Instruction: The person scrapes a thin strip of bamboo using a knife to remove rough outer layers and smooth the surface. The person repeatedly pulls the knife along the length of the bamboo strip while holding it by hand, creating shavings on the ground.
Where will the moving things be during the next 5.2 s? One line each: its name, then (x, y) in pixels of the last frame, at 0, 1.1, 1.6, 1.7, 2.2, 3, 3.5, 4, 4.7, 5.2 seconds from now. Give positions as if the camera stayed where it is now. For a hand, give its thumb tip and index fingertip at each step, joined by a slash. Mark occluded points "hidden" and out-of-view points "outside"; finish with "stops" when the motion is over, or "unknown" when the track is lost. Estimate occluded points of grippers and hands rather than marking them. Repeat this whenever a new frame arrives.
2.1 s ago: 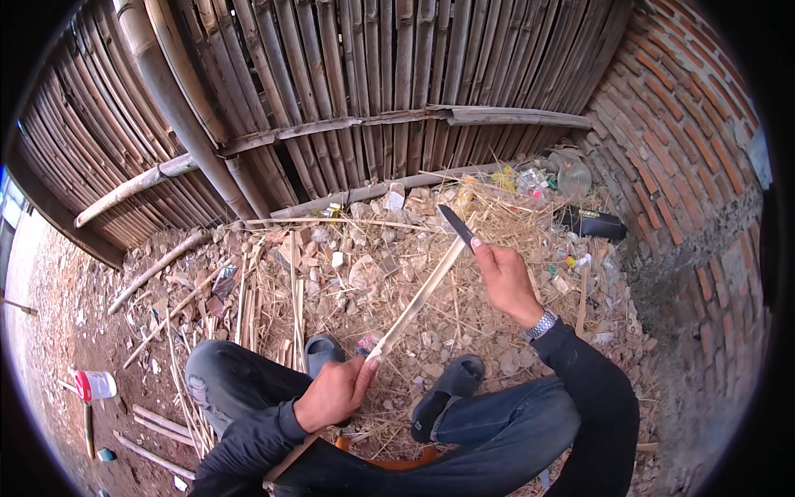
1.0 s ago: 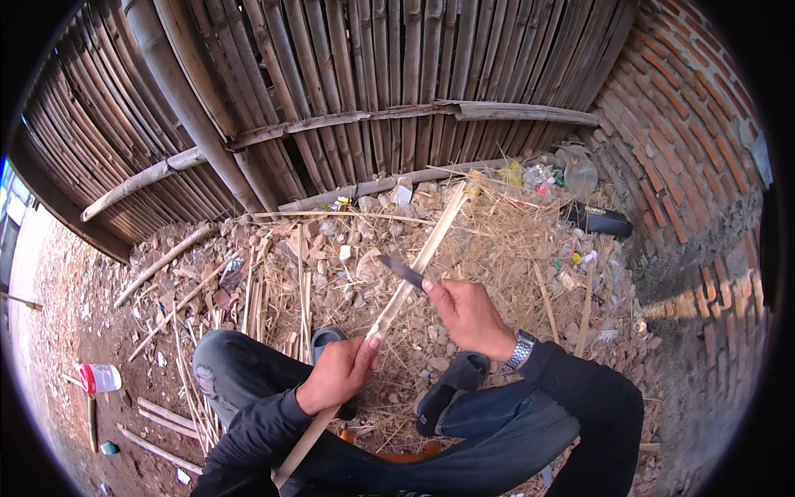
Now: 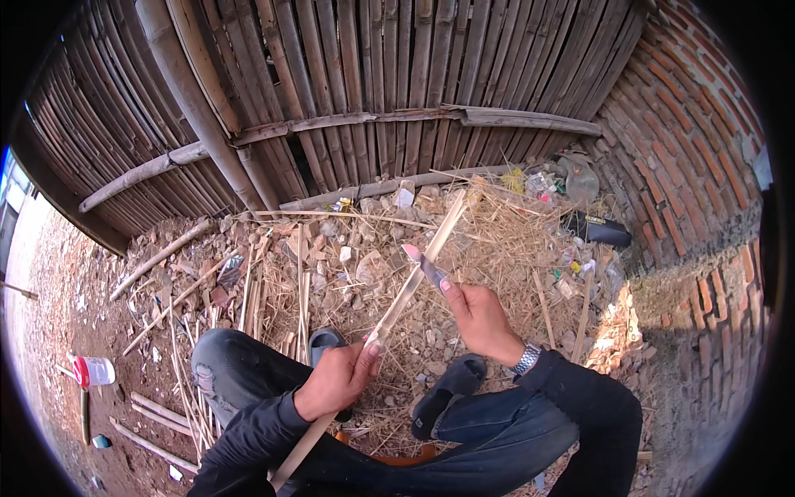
thin bamboo strip: (378, 334) (375, 330) (389, 339) (391, 340) (388, 352) (396, 346) (393, 342) (400, 343) (390, 331) (385, 322)
knife with pink handle: (437, 277) (416, 297) (449, 270) (453, 272) (437, 287) (463, 270) (480, 247) (492, 240) (449, 256) (404, 308)
left hand: (378, 345)/(371, 370) (374, 340)/(366, 366) (388, 354)/(380, 366) (391, 360)/(383, 368) (386, 341)/(381, 340) (356, 335)/(356, 313) (389, 360)/(402, 350) (382, 357)/(402, 371) (371, 339)/(403, 339) (363, 331)/(396, 332)
right hand: (445, 284)/(459, 312) (428, 293)/(444, 324) (432, 287)/(434, 294) (430, 294)/(434, 300) (413, 313)/(437, 326) (438, 294)/(449, 308) (487, 253)/(494, 271) (496, 252)/(495, 224) (458, 273)/(453, 241) (419, 325)/(405, 295)

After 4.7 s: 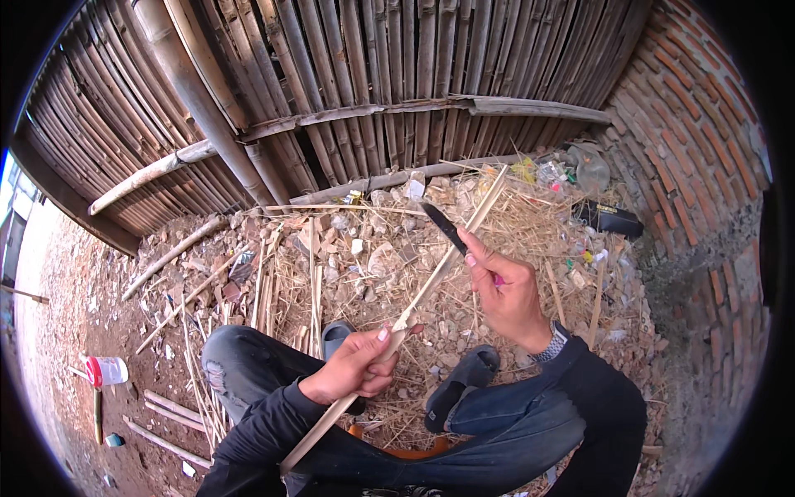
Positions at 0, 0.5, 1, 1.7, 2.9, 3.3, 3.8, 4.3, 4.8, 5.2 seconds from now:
knife with pink handle: (461, 245) (416, 298) (450, 281) (452, 260) (449, 255) (459, 261) (493, 242) (435, 295) (420, 300) (435, 277)
left hand: (382, 330)/(415, 329) (375, 322)/(409, 323) (387, 331)/(407, 316) (384, 331)/(395, 310) (400, 343)/(410, 313) (399, 345)/(404, 307) (394, 352)/(415, 326) (388, 338)/(411, 318) (387, 337)/(412, 325) (380, 328)/(409, 324)
right hand: (471, 263)/(464, 229) (431, 316)/(417, 285) (435, 301)/(441, 301) (456, 267)/(467, 283) (444, 274)/(453, 296) (452, 275)/(454, 298) (469, 255)/(479, 268) (451, 289)/(464, 307) (441, 289)/(454, 306) (451, 274)/(461, 297)

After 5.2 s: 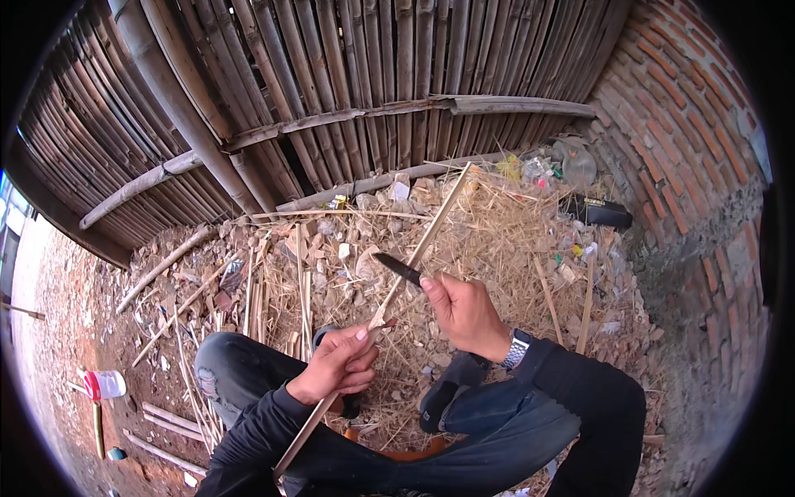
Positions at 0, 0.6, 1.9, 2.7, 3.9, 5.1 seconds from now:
thin bamboo strip: (378, 319) (386, 325) (389, 332) (401, 349) (394, 341) (385, 336)
knife with pink handle: (416, 278) (395, 308) (453, 258) (531, 202) (513, 196) (470, 215)
left hand: (363, 331)/(393, 326) (369, 338)/(396, 328) (371, 345)/(394, 355) (382, 363)/(408, 347) (374, 354)/(398, 357) (368, 346)/(380, 361)
right hand: (431, 274)/(444, 297) (408, 304)/(419, 325) (418, 291)/(448, 284) (522, 208)/(524, 235) (520, 202)/(525, 235) (467, 230)/(477, 261)

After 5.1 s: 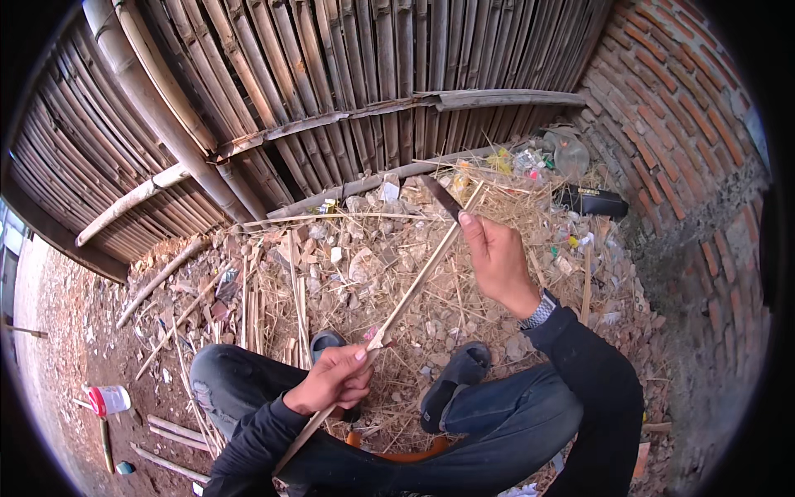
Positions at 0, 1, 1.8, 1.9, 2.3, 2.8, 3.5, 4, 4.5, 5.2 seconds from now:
thin bamboo strip: (378, 340) (377, 342) (379, 343) (375, 345) (378, 343) (385, 352) (383, 351) (377, 345) (361, 330) (366, 325)
knife with pink handle: (458, 214) (489, 247) (485, 222) (468, 243) (456, 248) (541, 208) (505, 202) (471, 229) (417, 282) (397, 315)
left hand: (361, 352)/(374, 366) (357, 355)/(386, 352) (363, 354)/(391, 351) (360, 354)/(390, 351) (363, 354)/(391, 355) (367, 363)/(398, 362) (366, 360)/(399, 363) (360, 352)/(393, 354) (345, 337)/(381, 336) (348, 333)/(382, 329)
right hand: (456, 230)/(468, 260) (476, 242)/(483, 254) (481, 230)/(496, 245) (475, 239)/(492, 252) (472, 234)/(490, 245) (518, 204)/(533, 229) (514, 208)/(518, 232) (477, 236)/(486, 259) (430, 284)/(446, 302) (411, 314)/(426, 330)

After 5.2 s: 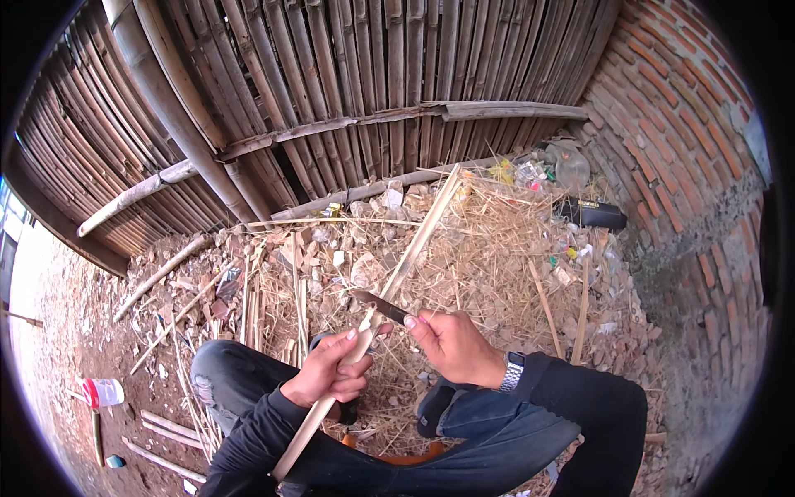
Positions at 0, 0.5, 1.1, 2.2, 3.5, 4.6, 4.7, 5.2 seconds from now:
thin bamboo strip: (369, 326) (366, 328) (389, 331) (391, 352) (376, 344) (375, 346) (378, 345) (366, 343)
knife with pink handle: (400, 316) (405, 301) (410, 307) (514, 216) (467, 241) (448, 274) (403, 332) (416, 301)
left hand: (351, 332)/(384, 330) (345, 332)/(383, 329) (383, 353)/(387, 326) (369, 361)/(400, 358) (361, 353)/(389, 354) (371, 358)/(384, 336) (372, 357)/(385, 336) (359, 356)/(377, 338)
right hand: (413, 314)/(428, 331) (412, 306)/(425, 329) (404, 326)/(412, 327) (477, 230)/(511, 244) (466, 247)/(490, 272) (443, 284)/(466, 302) (408, 329)/(436, 333) (418, 298)/(444, 312)

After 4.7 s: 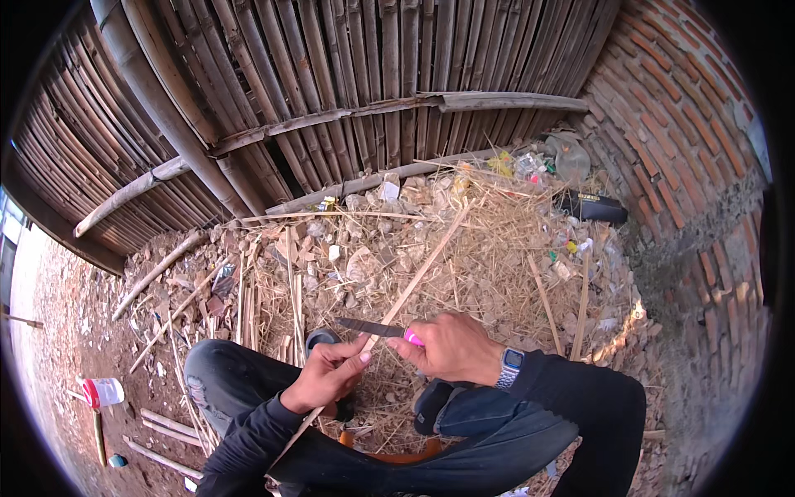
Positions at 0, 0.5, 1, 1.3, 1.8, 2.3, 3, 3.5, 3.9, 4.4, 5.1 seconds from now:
thin bamboo strip: (370, 344) (358, 343) (371, 347) (373, 349) (370, 346) (363, 339) (378, 352) (380, 348) (383, 352) (457, 329) (467, 308)
knife with pink handle: (396, 332) (409, 299) (510, 225) (489, 230) (475, 216) (398, 295) (447, 261) (467, 234) (424, 278) (569, 196) (631, 215)
left hand: (364, 357)/(378, 335) (351, 356)/(369, 337) (352, 365)/(375, 345) (359, 368)/(381, 346) (359, 367)/(378, 341) (362, 354)/(377, 328) (360, 357)/(393, 372) (363, 359)/(391, 371) (372, 363)/(394, 371) (389, 412)/(397, 416) (349, 363)/(350, 383)
right hand: (401, 329)/(430, 332) (411, 296)/(438, 310) (492, 215)/(501, 253) (455, 232)/(489, 261) (480, 220)/(486, 237) (406, 301)/(423, 314) (425, 292)/(435, 287) (463, 248)/(469, 266) (402, 299)/(415, 310) (548, 193)/(540, 207) (629, 202)/(615, 200)

